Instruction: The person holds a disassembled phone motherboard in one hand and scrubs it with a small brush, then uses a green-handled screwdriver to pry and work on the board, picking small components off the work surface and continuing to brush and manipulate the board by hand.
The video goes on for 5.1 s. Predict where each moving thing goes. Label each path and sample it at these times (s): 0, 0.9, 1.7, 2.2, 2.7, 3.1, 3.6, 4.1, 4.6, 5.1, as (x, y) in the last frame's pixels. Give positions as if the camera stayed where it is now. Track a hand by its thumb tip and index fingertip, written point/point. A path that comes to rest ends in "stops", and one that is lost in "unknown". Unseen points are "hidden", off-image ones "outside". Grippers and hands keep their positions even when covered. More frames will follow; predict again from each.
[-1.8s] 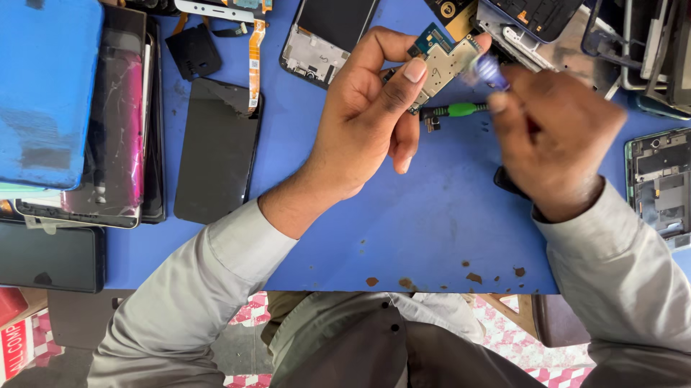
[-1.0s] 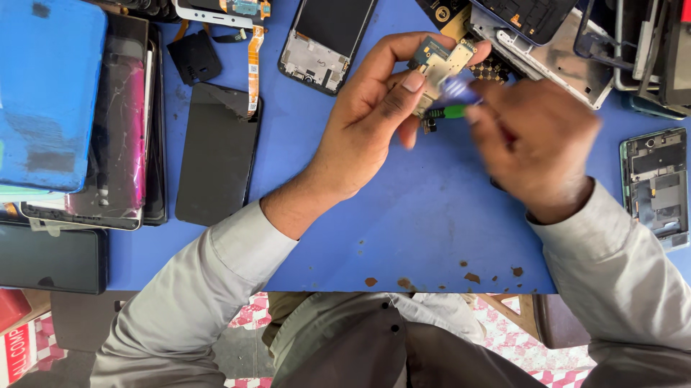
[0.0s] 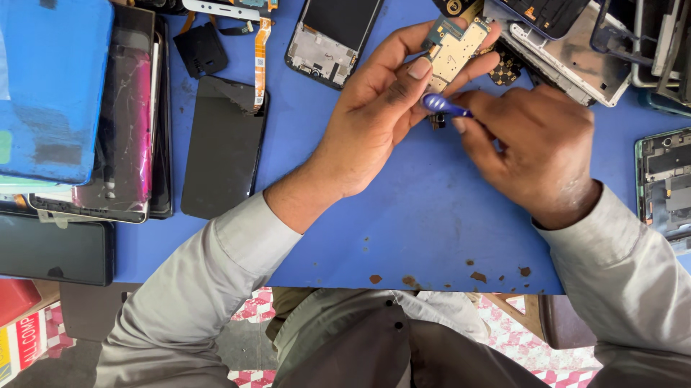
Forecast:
phone motherboard: (451, 54) (436, 38) (435, 44) (420, 44) (422, 55) (424, 60) (431, 60) (439, 62) (443, 58) (442, 47)
blue and pink toothbrush: (466, 113) (485, 99) (472, 106) (493, 82) (455, 99) (451, 100) (475, 91) (492, 85) (474, 97) (489, 96)
left hand: (419, 64)/(453, 40) (418, 57)/(428, 27) (402, 52)/(424, 38) (395, 50)/(418, 24) (398, 68)/(423, 34) (404, 76)/(428, 44) (407, 77)/(433, 46) (392, 61)/(437, 43) (388, 66)/(441, 35) (427, 74)/(444, 25)
right hand: (461, 121)/(472, 106) (476, 99)/(485, 86) (466, 115)/(476, 98) (480, 100)/(485, 84) (446, 109)/(461, 91) (443, 106)/(460, 94) (461, 92)/(478, 89) (474, 84)/(489, 76) (463, 102)/(478, 94) (481, 96)/(490, 93)

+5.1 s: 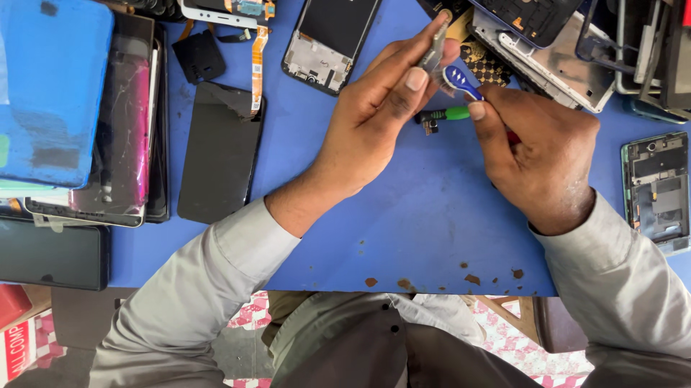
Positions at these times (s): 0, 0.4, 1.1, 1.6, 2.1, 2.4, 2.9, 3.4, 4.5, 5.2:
phone motherboard: (434, 54) (442, 62) (451, 74) (443, 79) (438, 63) (435, 60) (421, 46) (423, 47) (416, 43) (407, 45)
blue and pink toothbrush: (480, 101) (482, 100) (481, 107) (501, 89) (465, 102) (462, 104) (455, 109) (465, 99) (476, 90) hidden
left hand: (420, 80)/(436, 34) (441, 98)/(440, 41) (440, 112)/(440, 56) (427, 107)/(434, 60) (405, 71)/(436, 53) (406, 71)/(432, 52) (408, 71)/(417, 34) (403, 66)/(417, 36) (406, 71)/(413, 30) (396, 71)/(404, 28)
right hand: (473, 101)/(481, 99) (476, 98)/(484, 91) (472, 108)/(477, 100) (484, 102)/(489, 90) (454, 112)/(473, 97) (452, 117)/(471, 103) (447, 118)/(460, 106) (449, 110)/(469, 100) (457, 97)/(470, 100) (590, 58)/(585, 70)

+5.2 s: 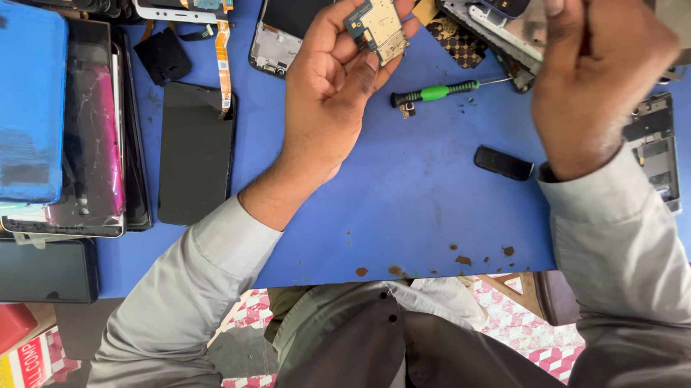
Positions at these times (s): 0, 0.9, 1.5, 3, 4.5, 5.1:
phone motherboard: (380, 27) (421, 29) (399, 20) (336, 44) (408, 57) (389, 76)
left hand: (372, 56)/(375, 10) (416, 48)/(417, 1) (396, 32)/outside (330, 37)/(332, 9) (397, 57)/(398, 23) (381, 66)/(377, 41)
right hand: (569, 23)/(565, 36) (537, 8)/outside (487, 44)/(495, 21) (460, 86)/(451, 51) (542, 53)/(523, 12) (568, 64)/(543, 72)

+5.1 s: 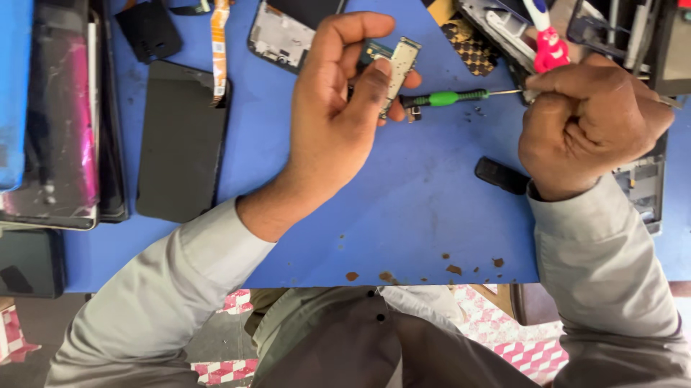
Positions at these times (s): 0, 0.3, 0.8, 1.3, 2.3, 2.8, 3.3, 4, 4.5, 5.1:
phone motherboard: (393, 73) (390, 77) (385, 73) (376, 50) (380, 50) (380, 51) (382, 50) (385, 52) (360, 33) (364, 39)
green-handled screwdriver: (456, 97) (456, 97) (456, 97) (451, 98) (476, 64) (459, 54) stops
left hand: (386, 62)/(385, 34) (384, 64)/(385, 36) (374, 65)/(375, 31) (370, 55)/(362, 21) (373, 54)/(367, 23) (373, 55)/(367, 24) (371, 55)/(369, 27) (373, 50)/(373, 21) (356, 44)/(349, 13) (358, 46)/(353, 12)
right hand: (572, 79)/(546, 84) (560, 92)/(531, 88) (587, 64)/(545, 97) (448, 115)/(461, 92) (479, 80)/(486, 62) (475, 75)/(471, 57) (568, 55)/(558, 35) (563, 56)/(551, 32) (631, 47)/(616, 54) (479, 74)/(482, 62)

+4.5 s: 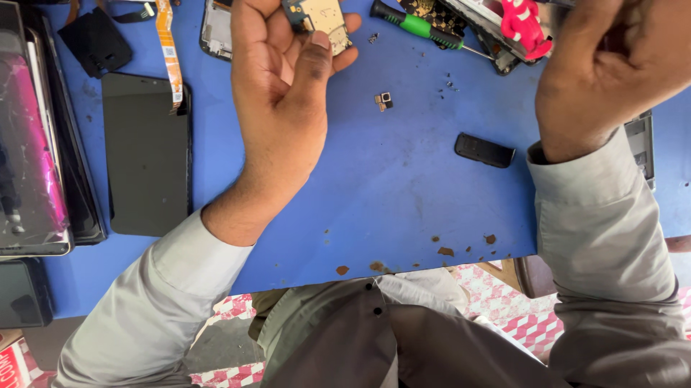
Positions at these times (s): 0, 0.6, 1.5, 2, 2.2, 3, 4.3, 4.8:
phone motherboard: (322, 22) (327, 27) (336, 27) (338, 29) (338, 29) (335, 27) (344, 21) (374, 12)
left hand: (320, 34)/(306, 2) (322, 35)/(312, 1) (330, 34)/(320, 0) (331, 37)/(327, 7) (331, 38)/(326, 4) (327, 31)/(321, 1) (341, 27)/outside (374, 24)/outside
right hand: (605, 2)/(591, 11) (451, 49)/(452, 36) (460, 54)/(461, 48) (457, 53)/(460, 49) (455, 53)/(458, 48) (639, 10)/(626, 35) (538, 13)/(513, 18) (545, 27)/(525, 26)

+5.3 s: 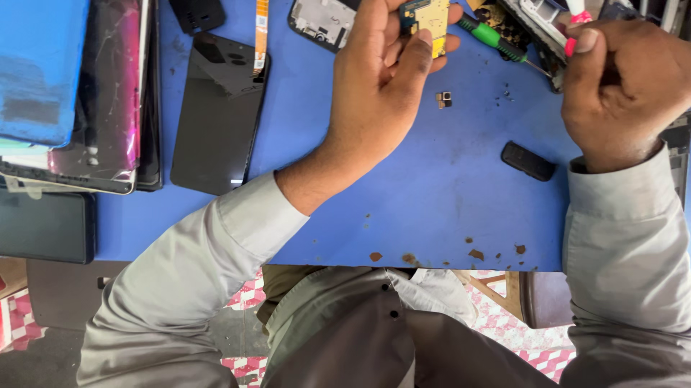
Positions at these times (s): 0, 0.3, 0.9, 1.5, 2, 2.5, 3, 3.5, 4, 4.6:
phone motherboard: (429, 24) (421, 23) (416, 20) (411, 25) (401, 15) (389, 13) (382, 18) (387, 26) (396, 33) (398, 22)
left hand: (423, 33)/(422, 3) (417, 36)/(416, 6) (411, 31)/(413, 1) (406, 33)/(408, 7) (382, 0)/outside (380, 9)/outside (375, 22)/outside (379, 24)/(378, 7) (389, 29)/(389, 7) (395, 20)/outside
right hand: (594, 49)/(577, 48) (587, 55)/(572, 58) (584, 50)/(571, 62) (580, 47)/(564, 56) (596, 43)/(581, 63) (635, 37)/(623, 70) (540, 48)/(527, 52) (534, 51)/(525, 61) (552, 51)/(541, 56) (561, 46)/(557, 48)

